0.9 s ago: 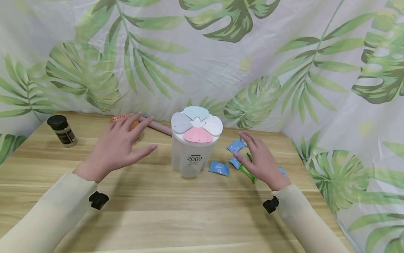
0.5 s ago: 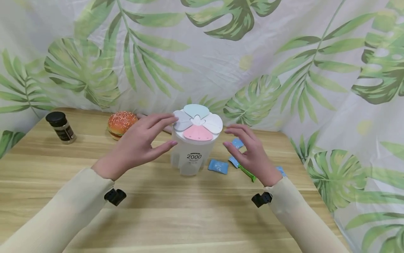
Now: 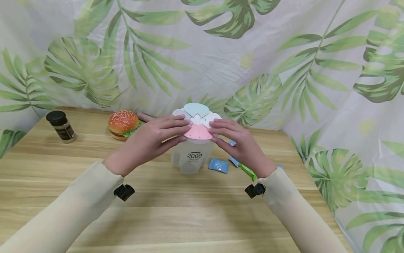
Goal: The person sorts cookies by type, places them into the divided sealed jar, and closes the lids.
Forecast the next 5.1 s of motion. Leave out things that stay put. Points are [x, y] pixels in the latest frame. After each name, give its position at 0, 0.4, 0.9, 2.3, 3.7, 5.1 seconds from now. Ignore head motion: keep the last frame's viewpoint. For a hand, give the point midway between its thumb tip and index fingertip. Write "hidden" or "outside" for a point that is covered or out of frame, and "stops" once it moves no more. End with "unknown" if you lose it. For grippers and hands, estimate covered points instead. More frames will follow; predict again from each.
pink jar lid flap: [198, 132] [198, 132] [199, 131] [200, 117] stops
left hand: [180, 134] [180, 134] [179, 135] [182, 125] stops
right hand: [203, 138] [203, 138] [204, 136] [203, 117] [215, 131] [215, 155]

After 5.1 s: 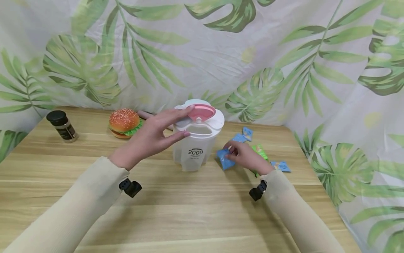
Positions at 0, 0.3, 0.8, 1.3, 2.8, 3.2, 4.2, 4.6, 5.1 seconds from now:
blue cookie packet: [225, 159] [236, 133] [227, 113] [202, 125] [190, 162] stops
blue cookie packet: [239, 156] [239, 156] [239, 156] [239, 156] [239, 156] [239, 156] [240, 153] [241, 151] [244, 134]
right hand: [217, 153] [229, 130] [225, 110] [200, 122] [226, 130] [232, 148] [233, 150] [234, 144] [238, 129]

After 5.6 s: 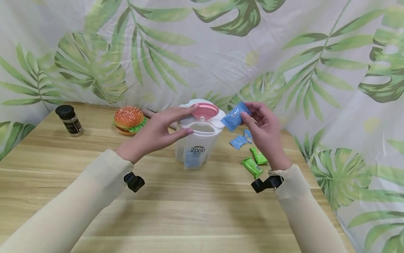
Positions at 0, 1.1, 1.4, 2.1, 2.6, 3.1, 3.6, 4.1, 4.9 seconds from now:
blue cookie packet: [235, 117] [201, 136] [199, 144] hidden hidden hidden hidden hidden hidden
blue cookie packet: [239, 142] [239, 142] [239, 142] [239, 142] [239, 142] [239, 142] [238, 141] [239, 139] [241, 132]
right hand: [234, 110] [197, 131] [196, 134] [197, 133] [232, 118] [234, 137] [232, 138] [232, 136] [235, 128]

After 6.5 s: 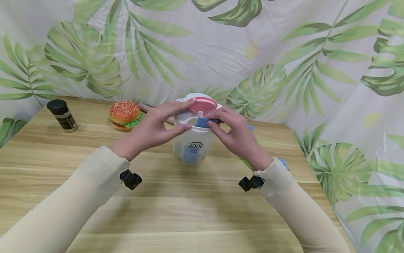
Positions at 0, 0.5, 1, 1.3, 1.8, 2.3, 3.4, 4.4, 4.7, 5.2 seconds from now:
blue cookie packet: [204, 123] [199, 129] [196, 146] hidden hidden hidden hidden hidden hidden hidden
blue cookie packet: [251, 128] [251, 128] [251, 128] [251, 128] [251, 128] [251, 128] [247, 132] [248, 124] [250, 114] [240, 100]
right hand: [199, 123] [195, 127] [196, 131] [195, 130] [234, 111] [245, 128] [240, 131] [239, 121] [242, 112] [232, 98]

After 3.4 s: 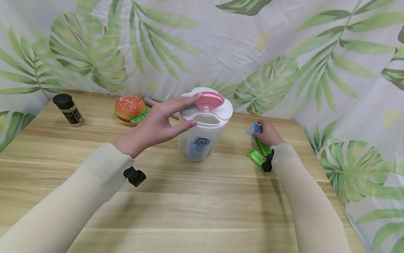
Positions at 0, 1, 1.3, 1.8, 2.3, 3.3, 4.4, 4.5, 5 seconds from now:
blue cookie packet: [255, 129] [256, 121] [259, 111] [249, 97] [219, 109] [204, 124] [202, 138] hidden hidden
right hand: [247, 127] [246, 117] [250, 107] [240, 94] [211, 109] [200, 125] [200, 125] [200, 125] [212, 124]

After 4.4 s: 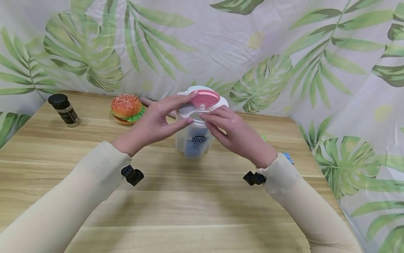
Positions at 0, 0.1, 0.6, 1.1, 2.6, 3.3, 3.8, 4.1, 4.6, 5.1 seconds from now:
blue cookie packet: [288, 158] [288, 158] [288, 158] [288, 158] [282, 158] [288, 156] [274, 132] [258, 124] [237, 111] [220, 107]
right hand: [196, 122] [196, 123] [208, 122] [250, 130] [275, 155] [280, 149] [268, 127] [254, 119] [237, 106] [215, 103]

